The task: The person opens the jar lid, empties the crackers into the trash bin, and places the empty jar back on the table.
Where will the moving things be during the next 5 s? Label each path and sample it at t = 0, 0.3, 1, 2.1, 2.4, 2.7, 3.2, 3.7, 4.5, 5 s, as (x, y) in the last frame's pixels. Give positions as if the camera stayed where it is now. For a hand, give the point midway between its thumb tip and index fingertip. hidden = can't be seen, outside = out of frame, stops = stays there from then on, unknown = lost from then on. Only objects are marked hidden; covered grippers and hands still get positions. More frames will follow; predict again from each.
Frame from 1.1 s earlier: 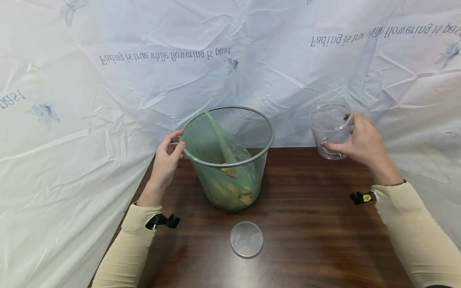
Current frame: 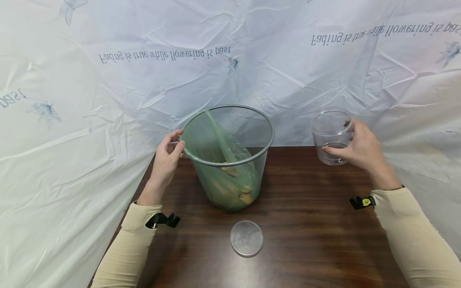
clear plastic jar: (333, 138) (333, 139) (332, 144) (330, 149) (331, 151) (330, 152) (330, 155) (329, 158) (329, 161) (329, 164)
right hand: (341, 138) (340, 139) (340, 145) (338, 150) (337, 152) (336, 154) (336, 157) (335, 159) (334, 163) (333, 165)

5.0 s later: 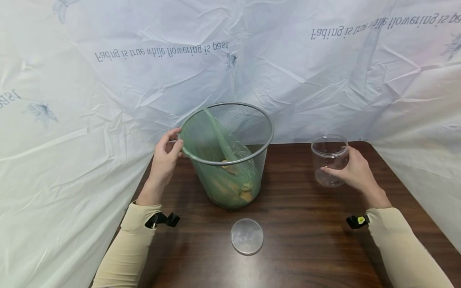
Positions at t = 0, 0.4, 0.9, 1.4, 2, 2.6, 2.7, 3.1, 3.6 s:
clear plastic jar: (330, 161) (329, 162) (329, 164) (329, 166) (329, 168) (330, 169) (331, 169) (333, 171) (338, 173)
right hand: (334, 162) (332, 163) (333, 164) (334, 165) (334, 167) (334, 169) (334, 170) (341, 171) (346, 174)

